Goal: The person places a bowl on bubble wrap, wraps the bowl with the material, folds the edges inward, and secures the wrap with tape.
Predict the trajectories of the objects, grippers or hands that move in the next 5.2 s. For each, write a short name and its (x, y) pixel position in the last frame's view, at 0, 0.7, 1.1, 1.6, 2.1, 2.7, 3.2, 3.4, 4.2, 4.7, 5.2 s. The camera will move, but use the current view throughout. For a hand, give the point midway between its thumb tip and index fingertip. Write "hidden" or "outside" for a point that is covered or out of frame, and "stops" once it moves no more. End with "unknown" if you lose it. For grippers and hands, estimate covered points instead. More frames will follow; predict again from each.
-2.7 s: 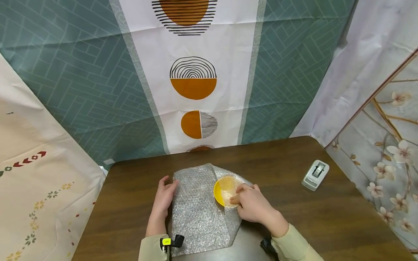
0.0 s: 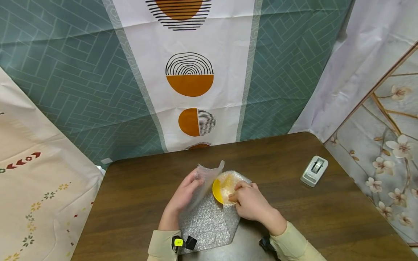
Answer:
bubble wrap sheet: (212, 207) (219, 210) (219, 209) (222, 211) (223, 210) (223, 207) (223, 206) (223, 206) (223, 209) (221, 209) (213, 211)
left hand: (202, 176) (216, 186) (220, 189) (224, 198) (229, 206) (235, 208) (236, 209) (236, 208) (231, 207) (226, 205) (203, 191)
right hand: (232, 201) (231, 202) (235, 200) (243, 191) (242, 185) (240, 183) (239, 184) (236, 184) (233, 189) (229, 195) (227, 194)

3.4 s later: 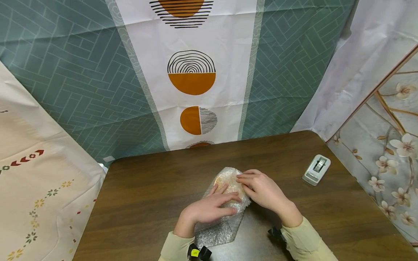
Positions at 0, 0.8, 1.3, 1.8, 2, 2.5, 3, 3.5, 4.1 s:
bubble wrap sheet: (225, 204) (224, 208) (223, 208) (215, 209) (213, 208) (210, 209) (209, 209) (213, 205) (220, 198)
left hand: (237, 206) (232, 205) (228, 204) (205, 189) (194, 202) (179, 215) (169, 215) (180, 207) (186, 197)
right hand: (237, 183) (234, 187) (230, 193) stops

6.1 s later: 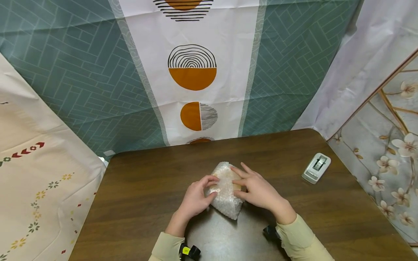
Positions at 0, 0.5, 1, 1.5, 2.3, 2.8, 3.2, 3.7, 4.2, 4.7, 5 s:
bubble wrap sheet: (225, 191) (228, 189) (231, 189) stops
white tape dispenser: (317, 167) (317, 167) (317, 167) (317, 167) (317, 167) (317, 167) (317, 167) (317, 167) (312, 162) (306, 157) (305, 157)
right hand: (232, 188) (232, 177) (235, 174) (235, 175) (232, 176) (244, 172) (310, 170) (313, 171) (308, 168) (302, 163) (303, 163)

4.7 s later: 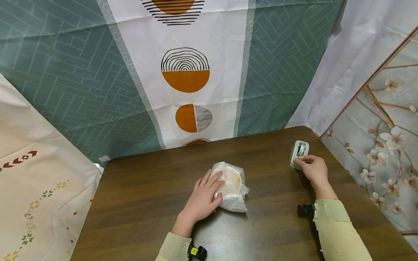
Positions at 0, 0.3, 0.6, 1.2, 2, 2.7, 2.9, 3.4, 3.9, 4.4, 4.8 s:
right hand: (296, 160) (297, 160) (298, 160) (298, 156) (300, 164) (302, 160) (301, 161) (305, 166) (300, 172) (298, 177) (299, 172)

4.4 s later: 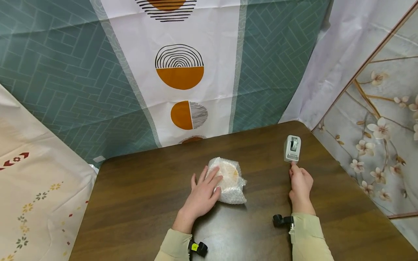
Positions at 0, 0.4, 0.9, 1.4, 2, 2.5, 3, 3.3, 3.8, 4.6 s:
strip of clear tape: (293, 162) (293, 163) (292, 163) (292, 163) (293, 166) (293, 169) (287, 165) (270, 163) (238, 168) (224, 172)
right hand: (292, 170) (293, 165) (290, 168) (291, 170) (291, 172) (297, 175) (294, 174) (282, 171) (249, 168) (230, 172)

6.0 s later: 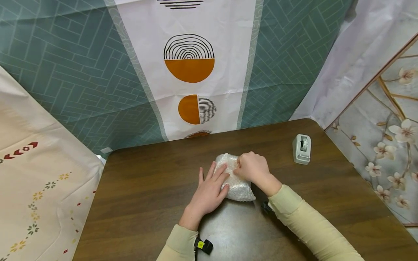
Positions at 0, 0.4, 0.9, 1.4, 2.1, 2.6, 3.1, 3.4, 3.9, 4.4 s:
strip of clear tape: (233, 171) (233, 171) (237, 168) (242, 166) (240, 171) (240, 166) (242, 166) (243, 166) (250, 162) (241, 168)
right hand: (237, 172) (238, 171) (242, 170) (246, 167) (244, 172) (244, 167) (245, 166) (246, 166) (254, 162) (244, 168)

